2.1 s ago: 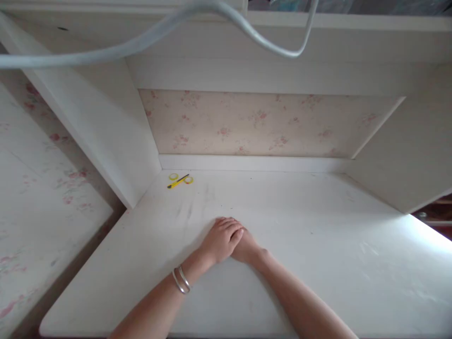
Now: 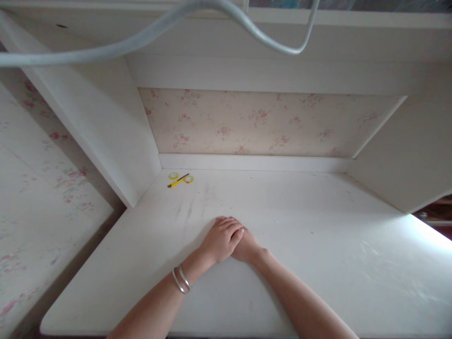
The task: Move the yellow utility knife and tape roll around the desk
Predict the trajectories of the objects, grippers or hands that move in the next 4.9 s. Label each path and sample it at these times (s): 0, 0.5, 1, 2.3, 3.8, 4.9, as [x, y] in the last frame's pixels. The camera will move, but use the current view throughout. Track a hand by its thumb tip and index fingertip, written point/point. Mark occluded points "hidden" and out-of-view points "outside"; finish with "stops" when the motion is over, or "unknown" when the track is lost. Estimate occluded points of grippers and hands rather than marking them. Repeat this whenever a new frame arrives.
yellow utility knife: [177, 181] [177, 181] [182, 177] [233, 234] [233, 231] [239, 228]
yellow tape roll: [174, 175] [174, 175] [176, 175] hidden [256, 226] [325, 223]
yellow tape roll: [189, 179] [189, 179] [189, 179] [230, 210] [253, 230] [324, 227]
left hand: [242, 230]/[247, 228] [217, 201]/[219, 200] [188, 180]/[186, 177] [231, 227]/[231, 222] [231, 227]/[229, 219] [240, 229]/[234, 235]
right hand: [224, 237]/[217, 222] [221, 233]/[214, 227] [221, 232]/[214, 226] [239, 223]/[232, 215] [255, 234]/[252, 219] [321, 226]/[326, 217]

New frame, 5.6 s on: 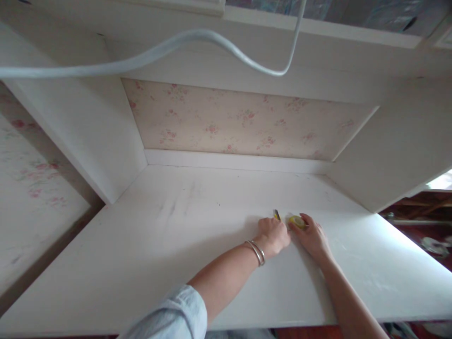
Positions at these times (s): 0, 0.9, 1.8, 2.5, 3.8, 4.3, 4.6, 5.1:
left hand: [291, 230]/[281, 230] [218, 225]/[221, 238] [214, 220]/[217, 228] [214, 231]/[217, 235] stops
right hand: [292, 222]/[299, 214] [295, 220]/[308, 213] [214, 230]/[208, 218] [213, 238]/[203, 224] stops

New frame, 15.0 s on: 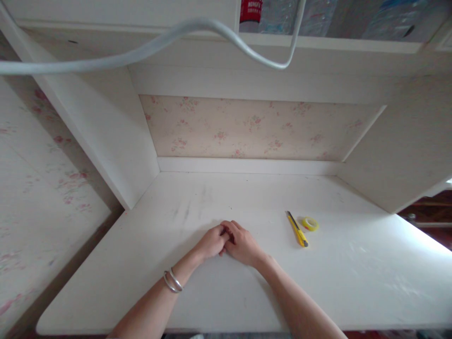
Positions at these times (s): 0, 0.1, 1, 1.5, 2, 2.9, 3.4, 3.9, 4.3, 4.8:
yellow utility knife: [297, 230] [297, 230] [255, 230] [239, 224] [235, 229] [186, 202] [178, 201] stops
yellow tape roll: [310, 222] [310, 222] [310, 222] [310, 222] [310, 222] [311, 222] [289, 212] [199, 188] [186, 190] [180, 185]
yellow tape roll: [310, 227] [310, 227] [310, 227] [310, 227] [310, 227] [311, 227] [290, 215] [200, 193] [187, 195] [188, 196]
left hand: [230, 233]/[232, 238] [232, 231]/[233, 237] [234, 235]/[235, 236] [238, 235]/[238, 239] [238, 239]/[235, 242] [186, 206]/[185, 211] [174, 205]/[173, 207] [176, 198]/[175, 199] [188, 196]/[186, 192] [183, 190]/[177, 183]
right hand: [230, 243]/[220, 227] [232, 239]/[224, 222] [258, 229]/[252, 217] [240, 225]/[241, 214] [234, 229]/[233, 221] [307, 223]/[313, 212] [285, 215]/[288, 209] [199, 196]/[203, 185] [189, 200]/[190, 190] [220, 228]/[217, 213]

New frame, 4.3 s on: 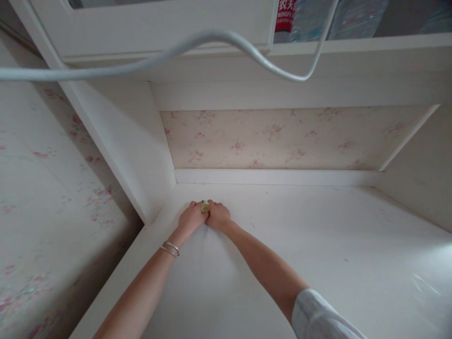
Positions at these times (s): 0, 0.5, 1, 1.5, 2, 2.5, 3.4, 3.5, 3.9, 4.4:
yellow utility knife: [195, 211] [195, 213] [195, 213] [195, 207] [186, 207] [190, 206] stops
yellow tape roll: [205, 205] [198, 199] [187, 206] [182, 204] stops
left hand: [207, 211]/[204, 207] [201, 204]/[195, 197] [192, 208]/[189, 203] [208, 215]/[207, 206] [210, 209]/[209, 199] [257, 245]/[261, 242] stops
right hand: [208, 216]/[209, 204] [243, 251]/[239, 232] [243, 250]/[237, 236] [242, 250]/[237, 241] [241, 249]/[236, 242] [244, 259]/[236, 243] stops

